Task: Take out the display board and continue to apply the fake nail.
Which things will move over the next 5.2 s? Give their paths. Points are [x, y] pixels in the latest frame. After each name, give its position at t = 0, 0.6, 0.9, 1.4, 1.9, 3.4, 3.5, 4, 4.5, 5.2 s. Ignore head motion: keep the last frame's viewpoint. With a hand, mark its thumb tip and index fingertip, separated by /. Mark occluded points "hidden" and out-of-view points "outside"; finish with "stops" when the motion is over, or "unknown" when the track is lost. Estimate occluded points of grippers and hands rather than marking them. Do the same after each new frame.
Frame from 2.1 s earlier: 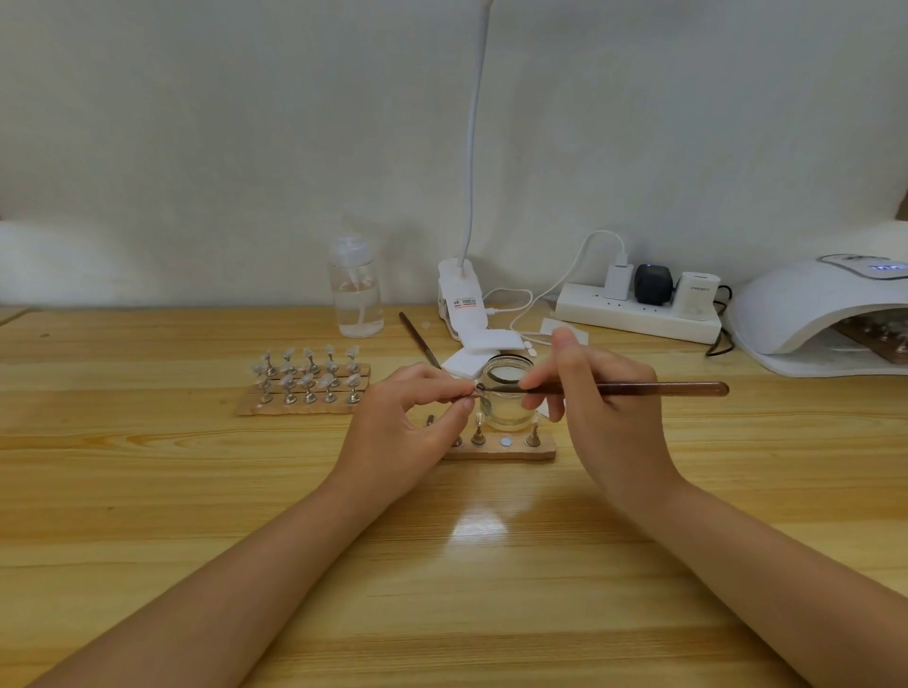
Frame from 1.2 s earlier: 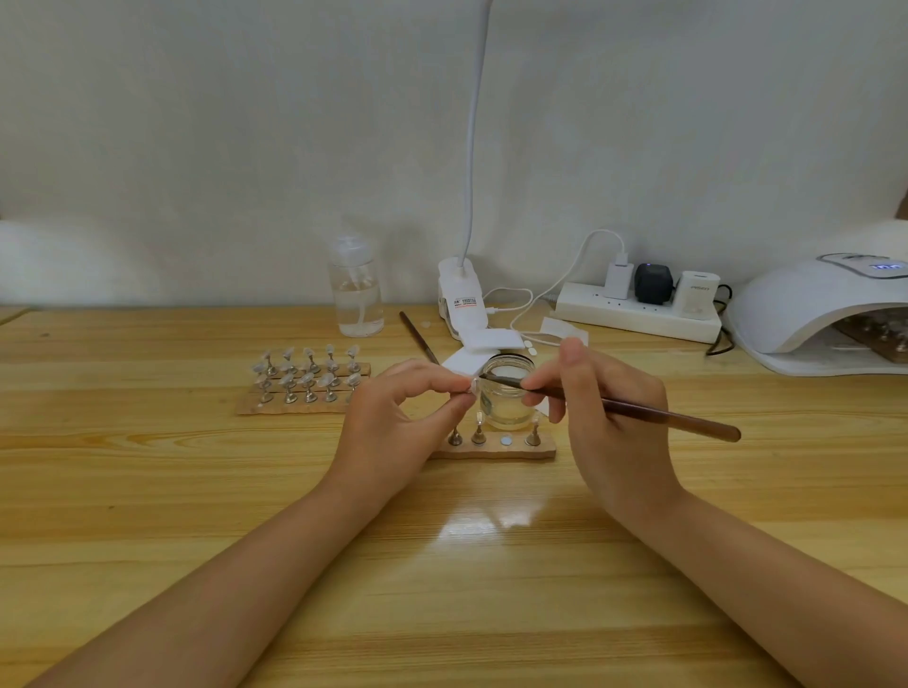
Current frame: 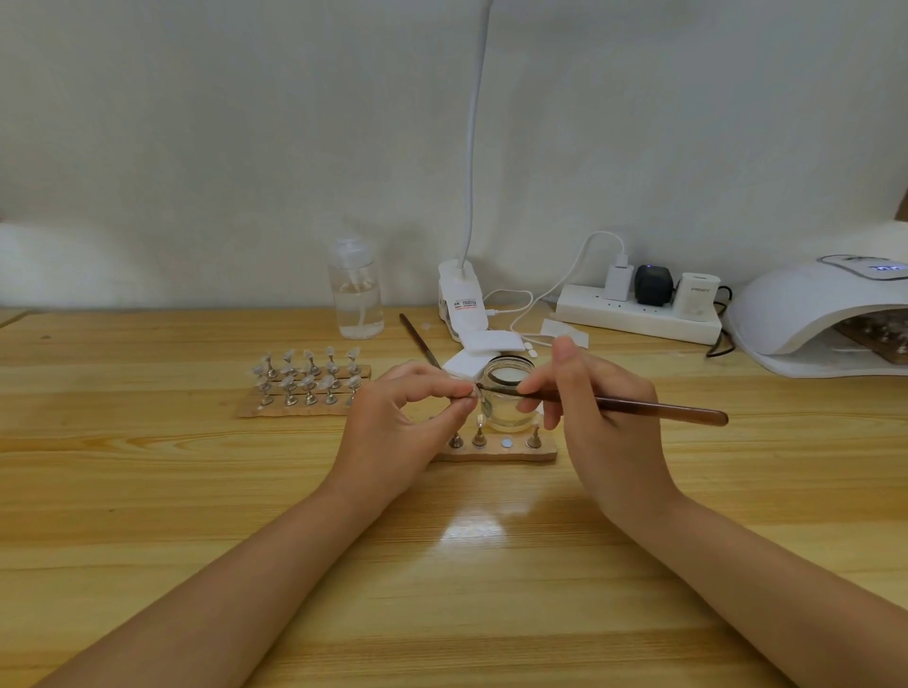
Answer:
brown nail brush: [603, 403] [607, 396] [604, 400] [607, 395] [609, 396] [609, 399] [605, 400] [612, 393] [609, 394] [574, 402]
right hand: [558, 343]/[514, 383] [566, 328]/[519, 376] [564, 337]/[513, 383] [568, 334]/[519, 378] [570, 334]/[516, 392] [561, 329]/[520, 374] [561, 337]/[516, 377] [567, 322]/[521, 375] [562, 327]/[519, 380] [494, 382]/[498, 380]

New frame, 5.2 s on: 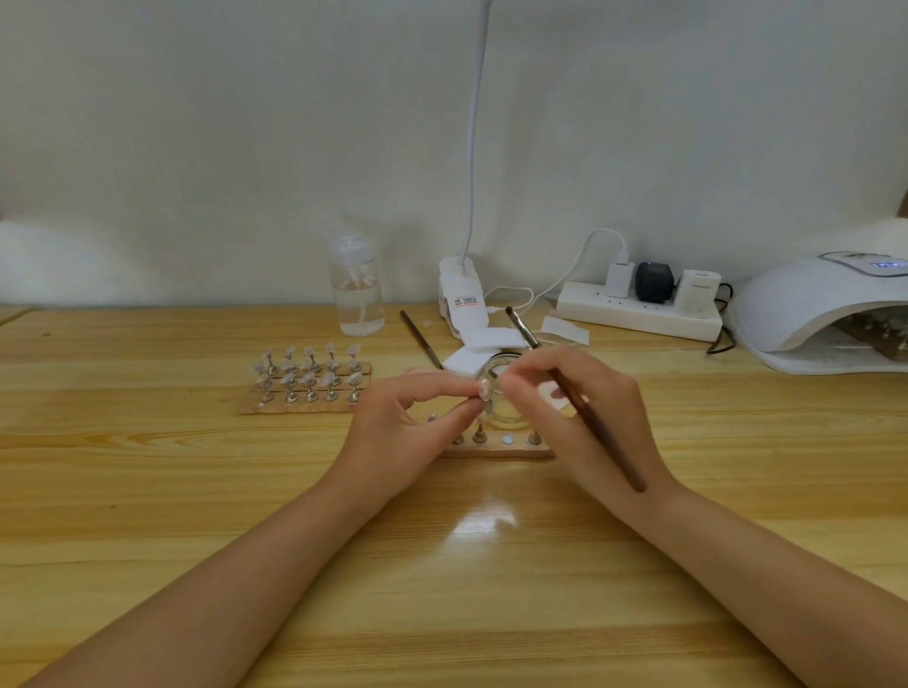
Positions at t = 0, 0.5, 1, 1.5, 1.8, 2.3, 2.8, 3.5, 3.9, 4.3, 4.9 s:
brown nail brush: [575, 399] [560, 401] [557, 413] [578, 412] [574, 414] [565, 403] [608, 380] [538, 330] [594, 302] [616, 300] [627, 310]
fake nail on metal stand: [484, 393] [493, 393] [511, 421] [506, 429] stops
fake nail on metal stand: [535, 437] hidden hidden hidden [536, 425] [512, 400] [483, 397] [476, 384] stops
left hand: [484, 405]/[492, 381] [498, 412]/[503, 384] [504, 447]/[487, 376] [500, 449]/[487, 389] [500, 447]/[485, 387] [527, 443]/[505, 385] [491, 401]/[488, 397] [476, 397]/[487, 383] stops
right hand: [495, 378]/[499, 376] [484, 404]/[496, 377] [501, 429]/[515, 397] [524, 425]/[543, 401] [527, 425]/[538, 405] [512, 397]/[523, 380] [557, 336]/[531, 324] [483, 324]/[519, 348] [547, 273]/[570, 305] [575, 273]/[593, 309] [586, 278]/[600, 313]

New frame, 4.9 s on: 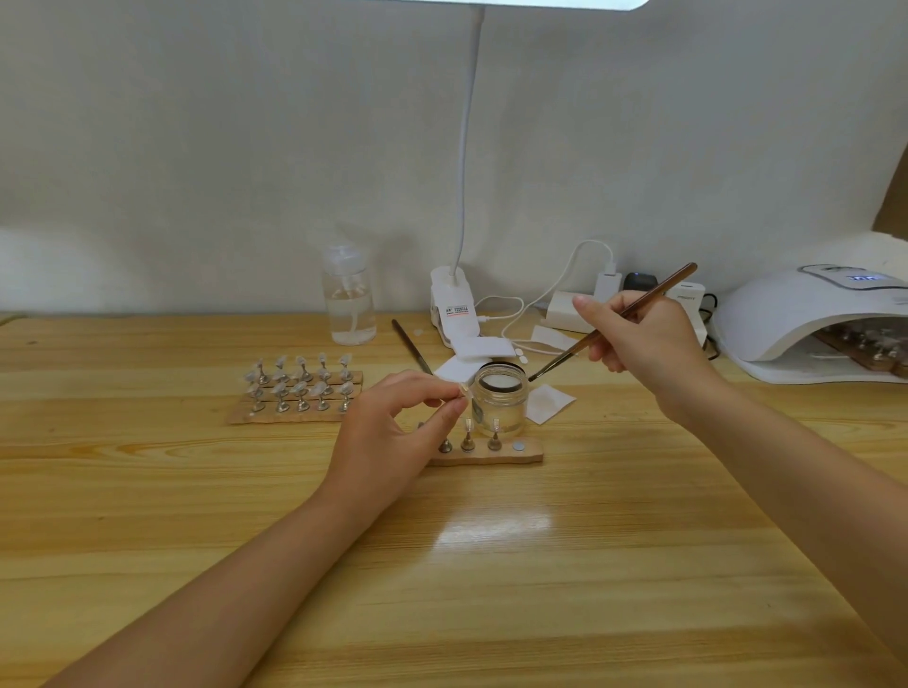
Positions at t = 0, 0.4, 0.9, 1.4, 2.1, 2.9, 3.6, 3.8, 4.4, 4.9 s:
brown nail brush: [613, 322] [583, 360] [589, 422] [579, 429] [580, 424] [597, 427] [586, 437] [596, 439] [594, 432] [591, 428]
right hand: [573, 291]/[588, 325] [547, 327]/[528, 322] [521, 356]/[509, 393] [523, 365]/[502, 404] [534, 360]/[506, 396] [539, 361]/[519, 416] [534, 374]/[508, 420] [544, 371]/[513, 420] [533, 364]/[513, 420] [541, 365]/[512, 418]

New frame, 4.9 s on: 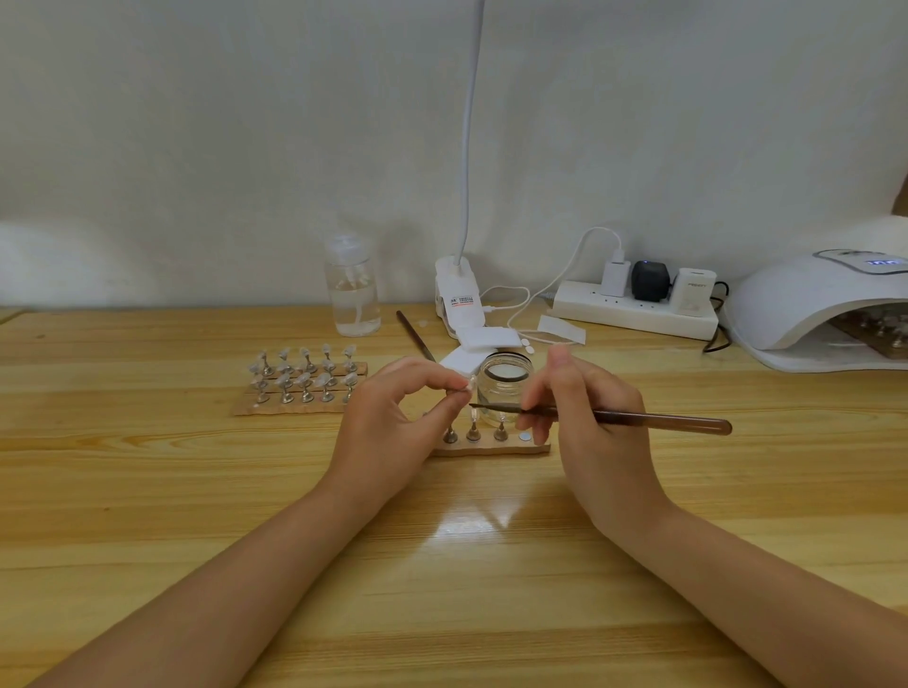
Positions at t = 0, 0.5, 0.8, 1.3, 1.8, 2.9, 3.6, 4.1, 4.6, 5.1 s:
brown nail brush: [600, 416] [598, 413] [605, 410] [607, 409] [602, 417] [608, 412] [601, 406] [617, 409] [590, 408] [601, 405]
right hand: [548, 352]/[518, 406] [553, 348]/[518, 402] [554, 337]/[528, 393] [555, 343]/[526, 398] [546, 348]/[518, 402] [542, 344]/[522, 399] [546, 334]/[519, 393] [566, 342]/[532, 399] [530, 344]/[511, 391] [553, 339]/[520, 390]

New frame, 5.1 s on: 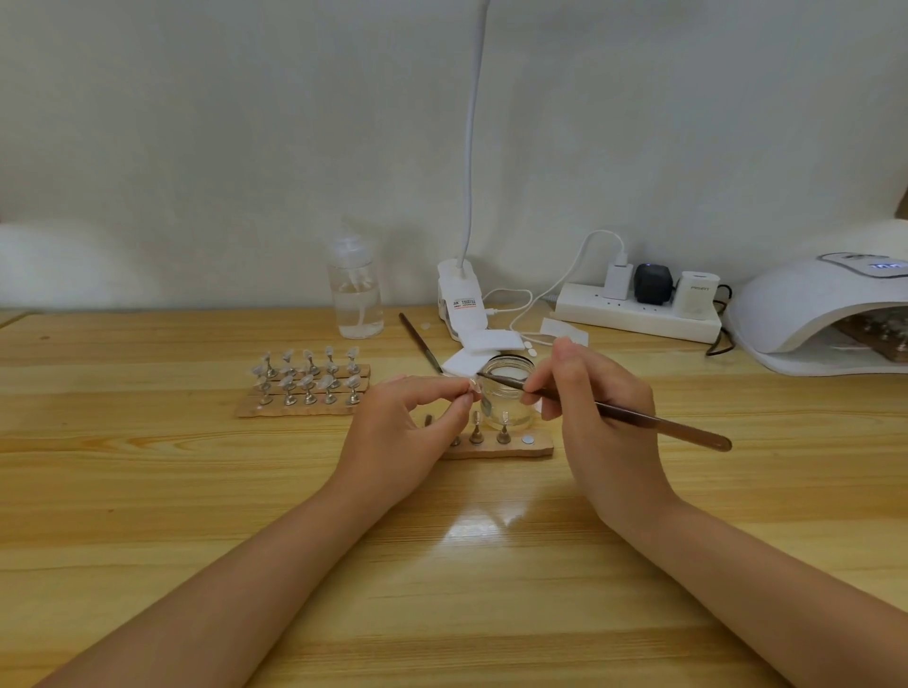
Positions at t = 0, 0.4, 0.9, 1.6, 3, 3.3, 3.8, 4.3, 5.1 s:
brown nail brush: [604, 409] [617, 405] [624, 395] [639, 404] [562, 424] [603, 398] [591, 420] [642, 390] [571, 435]
fake nail on metal stand: [504, 431] [504, 431] [504, 431] [504, 431] [504, 431] [504, 431] [504, 431] [504, 431] [500, 408]
fake nail on metal stand: [474, 387] [471, 384] [470, 381] [470, 382] [495, 404] [532, 383] [531, 429] [529, 433] [527, 408]
small wooden display board: [487, 448] [487, 448] [487, 448] [487, 448] [487, 448] [487, 448] [487, 448] [484, 447] [482, 422]
left hand: [470, 396]/[487, 374] [470, 392]/[494, 377] [467, 392]/[485, 376] [464, 394]/[481, 382] [499, 418]/[514, 393] [501, 432]/[497, 363] [480, 450]/[481, 374] [481, 448]/[480, 376] [475, 432]/[475, 369]
right hand: [556, 342]/[523, 393] [569, 331]/[533, 397] [579, 330]/[538, 389] [585, 344]/[559, 398] [484, 416]/[497, 386] [520, 393]/[538, 365] [519, 429]/[527, 402] [603, 338]/[556, 348] [561, 400]/[532, 391]

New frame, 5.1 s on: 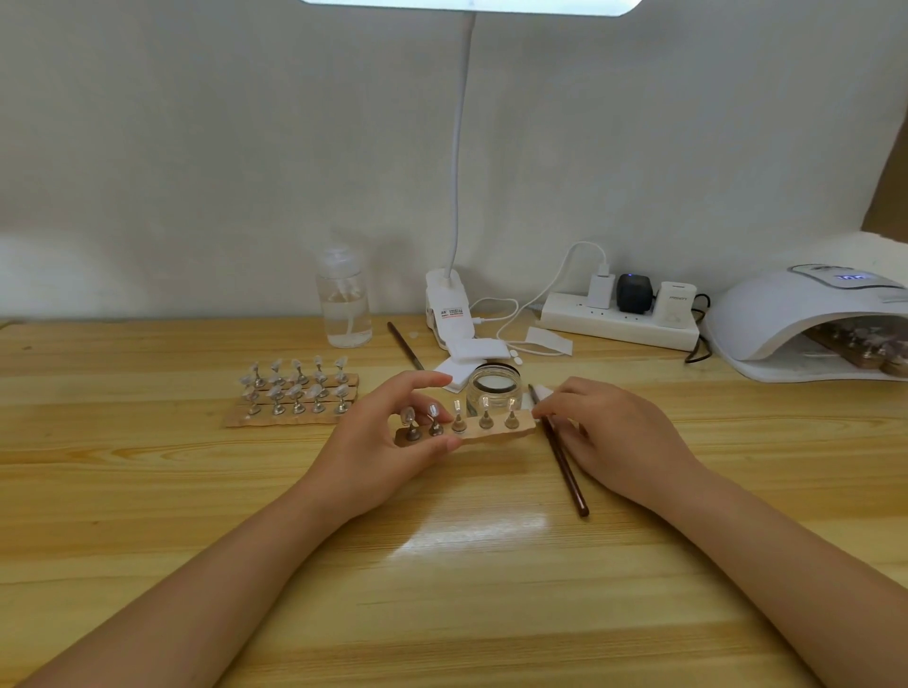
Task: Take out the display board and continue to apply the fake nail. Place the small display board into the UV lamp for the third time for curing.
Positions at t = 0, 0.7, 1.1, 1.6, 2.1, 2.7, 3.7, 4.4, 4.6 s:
fake nail on metal stand: [485, 416] [523, 398] [579, 395] [729, 317] [806, 296] [892, 394] hidden hidden hidden
fake nail on metal stand: [511, 416] [552, 398] [609, 401] [749, 334] [815, 318] [867, 414] hidden hidden hidden
small wooden display board: [467, 430] [502, 414] [554, 409] [713, 317] [793, 282] [903, 382] [857, 348] [845, 348] [851, 332]
left hand: [461, 439]/[460, 378] [498, 430]/[491, 358] [551, 423]/[547, 344] [689, 315]/[638, 274] [808, 314]/[827, 305] [870, 406]/[884, 409] [851, 350]/[864, 358] [795, 359]/[822, 356] [783, 351]/[815, 351]
right hand: [545, 407]/[517, 399] [557, 358]/[550, 383] [619, 407]/[590, 419] [762, 342]/[733, 353] [808, 329]/[791, 329] outside [852, 356]/[847, 373] [838, 348]/[872, 351] [878, 331]/[888, 342]

